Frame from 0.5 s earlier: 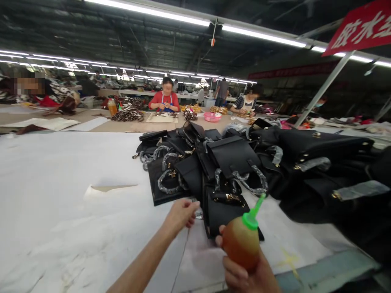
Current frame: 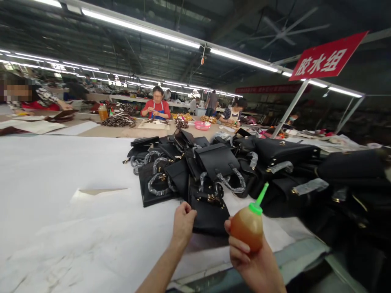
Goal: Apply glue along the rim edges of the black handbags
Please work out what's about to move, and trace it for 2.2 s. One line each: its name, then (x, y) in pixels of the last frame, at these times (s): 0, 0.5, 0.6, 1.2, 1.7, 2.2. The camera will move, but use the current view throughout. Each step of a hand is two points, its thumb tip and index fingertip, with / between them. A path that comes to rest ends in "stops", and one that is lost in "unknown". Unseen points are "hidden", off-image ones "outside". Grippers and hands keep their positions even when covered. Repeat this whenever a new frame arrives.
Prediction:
glue squeeze bottle with green nozzle: (247, 228) (212, 229) (196, 228) (121, 209) (105, 231) (93, 261)
black handbag with plastic-wrapped handles: (209, 209) outside hidden hidden outside outside
left hand: (194, 213)/(189, 214) (36, 236)/(6, 249) outside outside outside/(32, 246) (42, 232)/(53, 231)
right hand: (245, 224)/(236, 220) (210, 223)/(200, 222) (194, 222)/(182, 225) (131, 195)/(103, 208) (104, 224)/(92, 228) (83, 261)/(70, 257)

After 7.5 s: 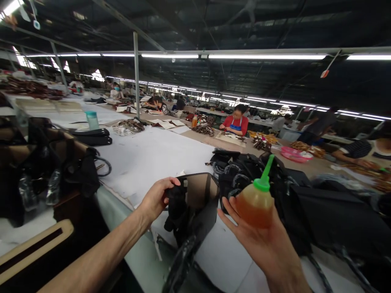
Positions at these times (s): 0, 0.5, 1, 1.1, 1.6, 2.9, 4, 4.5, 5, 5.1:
glue squeeze bottle with green nozzle: (255, 205) (223, 169) (236, 180) (238, 180) (241, 191) (234, 198) hidden hidden (219, 235) (218, 235)
black handbag with plastic-wrapped handles: (192, 212) (190, 210) (184, 216) (186, 215) (188, 209) (182, 216) hidden (148, 256) outside outside
left hand: (174, 190)/(178, 186) (175, 197)/(177, 199) (153, 193)/(158, 190) (166, 194)/(170, 184) (194, 233)/(198, 238) (192, 206)/(175, 188) unknown
right hand: (261, 196)/(244, 195) (231, 162)/(217, 164) (243, 173)/(229, 173) (245, 173)/(230, 174) (249, 180)/(231, 184) (242, 185)/(226, 180) unknown

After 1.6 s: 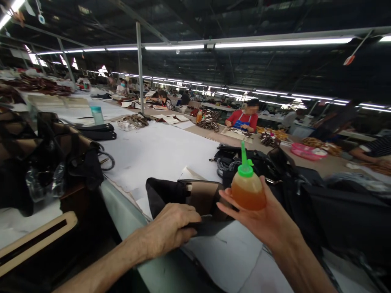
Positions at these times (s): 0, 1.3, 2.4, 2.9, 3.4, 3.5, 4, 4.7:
glue squeeze bottle with green nozzle: (247, 190) (240, 197) hidden hidden (222, 237) (221, 237) (217, 233) (213, 241)
black handbag with plastic-wrapped handles: (189, 208) (183, 213) hidden (146, 255) outside outside outside outside
left hand: (195, 232)/(199, 238) (194, 203)/(177, 184) unknown
right hand: (258, 178)/(237, 182) (249, 184)/(232, 178) unknown

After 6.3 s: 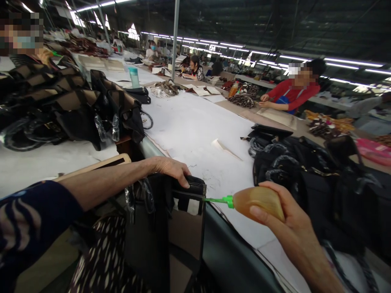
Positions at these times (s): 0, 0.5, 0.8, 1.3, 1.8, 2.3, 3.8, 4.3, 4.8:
glue squeeze bottle with green nozzle: (257, 204) (256, 211) (256, 212) (253, 224) (252, 233) (254, 226) (250, 196) (252, 201) (249, 204)
black handbag with plastic-wrapped handles: (165, 228) (167, 229) (168, 227) (171, 221) (172, 216) (178, 199) (193, 181) (192, 185) (192, 185)
left hand: (188, 190)/(188, 190) (188, 188)/(188, 188) (190, 186)/(190, 187) (190, 183)/(190, 184) (191, 182)/(190, 183) (196, 169)/(195, 170) (207, 174)/(211, 165) (209, 179)/(211, 170) (209, 179)/(211, 169)
right hand: (254, 204)/(261, 188) (251, 210)/(258, 194) (250, 210)/(258, 194) (248, 223)/(255, 205) (248, 233)/(253, 214) (253, 223)/(256, 210) (249, 194)/(254, 186) (251, 196)/(254, 191) (249, 199)/(251, 196)

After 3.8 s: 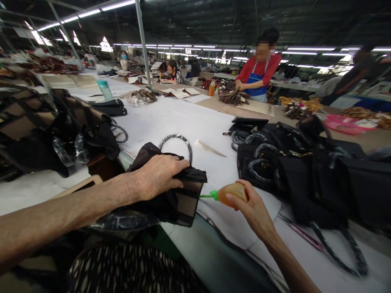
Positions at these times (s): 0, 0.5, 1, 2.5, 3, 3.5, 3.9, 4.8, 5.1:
glue squeeze bottle with green nozzle: (232, 195) (234, 199) (231, 203) (228, 224) (229, 233) (228, 246) (227, 253) (232, 265) (230, 273)
black handbag with plastic-wrapped handles: (165, 194) (164, 198) (164, 198) (153, 230) (151, 233) (150, 234) (150, 233) (150, 230) (150, 228)
left hand: (180, 182)/(183, 172) (183, 187)/(185, 177) (183, 187)/(185, 175) (173, 217)/(179, 203) (174, 217)/(178, 204) (175, 220)/(177, 205) (174, 218)/(177, 203) (175, 212)/(178, 197) (176, 213)/(178, 198)
right hand: (229, 192)/(235, 183) (231, 194)/(235, 188) (230, 198)/(233, 193) (226, 217)/(228, 212) (226, 227)/(226, 219) (224, 240)/(225, 228) (223, 247)/(224, 233) (231, 254)/(224, 251) (229, 262)/(222, 258)

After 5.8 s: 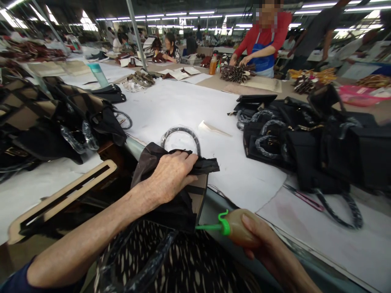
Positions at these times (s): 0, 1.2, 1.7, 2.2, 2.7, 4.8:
glue squeeze bottle with green nozzle: (243, 229) hidden (255, 220) (237, 219) (221, 219) hidden
black handbag with plastic-wrapped handles: (171, 191) (173, 177) (174, 166) (169, 168) (168, 170) (212, 153)
left hand: (193, 176)/(192, 164) (194, 164)/(192, 156) (193, 153)/(188, 146) (187, 145)/(179, 140) (187, 146)/(179, 141) (229, 188)/(240, 192)

